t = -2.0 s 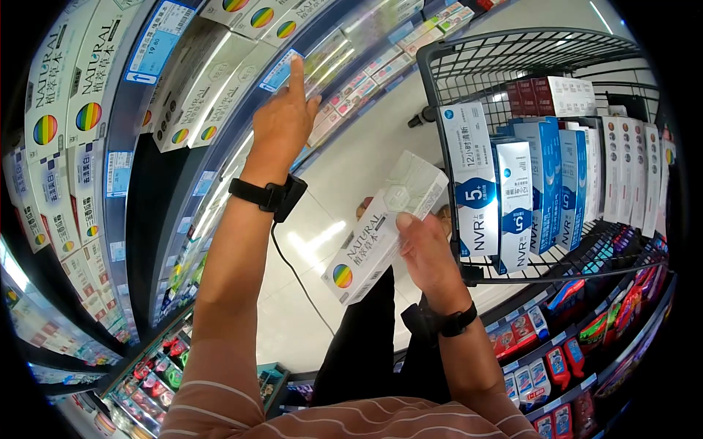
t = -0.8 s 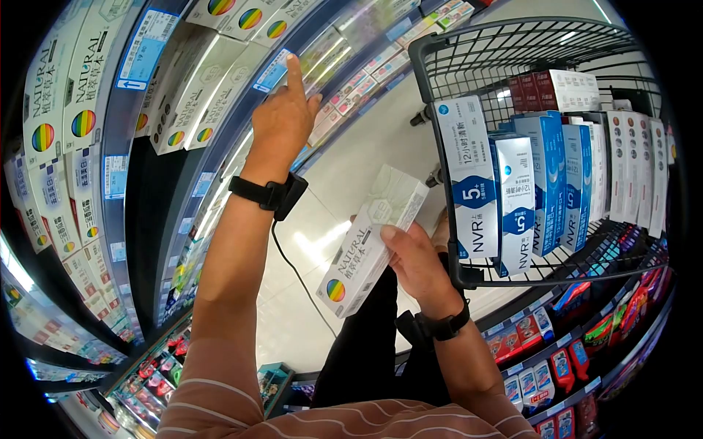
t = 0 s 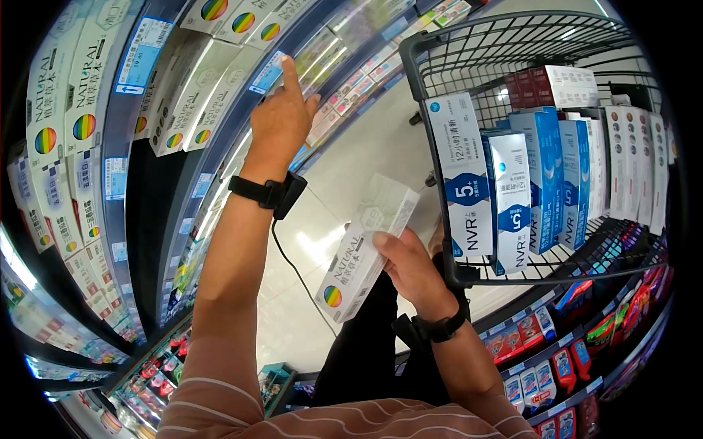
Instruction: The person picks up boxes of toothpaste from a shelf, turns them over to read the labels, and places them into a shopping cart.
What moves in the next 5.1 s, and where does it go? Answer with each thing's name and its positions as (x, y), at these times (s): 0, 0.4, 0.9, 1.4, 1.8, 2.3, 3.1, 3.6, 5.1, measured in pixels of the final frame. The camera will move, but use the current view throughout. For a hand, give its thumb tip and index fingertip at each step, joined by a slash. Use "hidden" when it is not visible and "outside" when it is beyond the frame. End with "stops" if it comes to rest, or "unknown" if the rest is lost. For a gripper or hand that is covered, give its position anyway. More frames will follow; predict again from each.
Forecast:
white NATURAL toothpaste box with rainbow logo: (367, 246) (363, 260) (338, 313) outside hidden hidden hidden hidden hidden
left hand: (317, 101)/(283, 62) (315, 111)/(281, 77) (308, 362)/(278, 273) outside/(218, 432) outside outside unknown
right hand: (376, 235)/(360, 222) (383, 238)/(358, 226) (375, 307)/(326, 253) unknown

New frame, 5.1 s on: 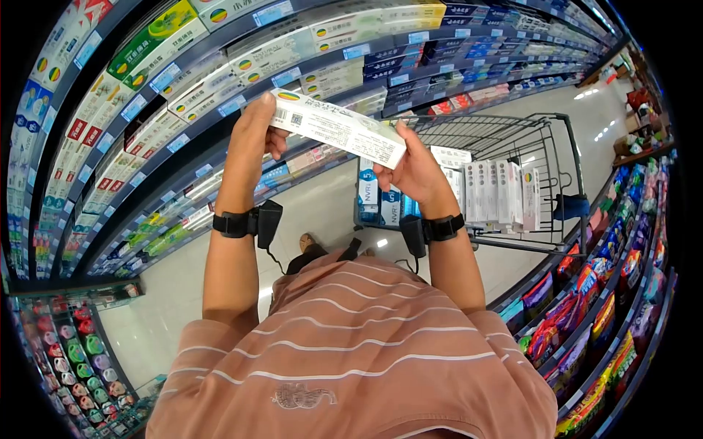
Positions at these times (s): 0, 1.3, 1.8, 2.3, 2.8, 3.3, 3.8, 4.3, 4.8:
white NATURAL toothpaste box with rainbow logo: (338, 128) (334, 126) (329, 143) (334, 166) (333, 167) (331, 166) (328, 168) (326, 173) (330, 184)
left hand: (263, 94)/(287, 114) (269, 101)/(280, 87) (326, 117)/(320, 89) (341, 148)/(346, 119) (343, 151)/(346, 121) (341, 150)/(343, 122) (335, 152)/(340, 125) (334, 156)/(338, 128) (342, 187)/(334, 154)
right hand: (403, 121)/(367, 132) (396, 136)/(365, 145) (349, 165)/(334, 152) (371, 140)/(361, 127) (370, 140)/(364, 126) (366, 138)/(360, 125) (364, 139)/(357, 127) (360, 143)/(354, 132) (364, 154)/(356, 149)

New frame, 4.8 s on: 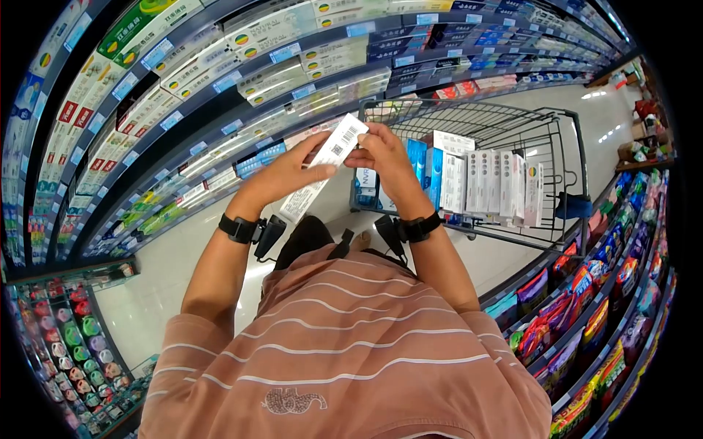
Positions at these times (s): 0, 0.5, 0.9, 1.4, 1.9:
white NATURAL toothpaste box with rainbow logo: (325, 166) (341, 152) (333, 156) (316, 169) (316, 173)
left hand: (338, 170)/(331, 134) (324, 191)/(322, 158) (316, 186)/(316, 161) (302, 190)/(302, 173) (303, 194)/(302, 178)
right hand: (363, 135)/(355, 129) (374, 135)/(365, 137) (350, 145)/(355, 145) (327, 159)/(338, 160) (327, 163)/(338, 166)

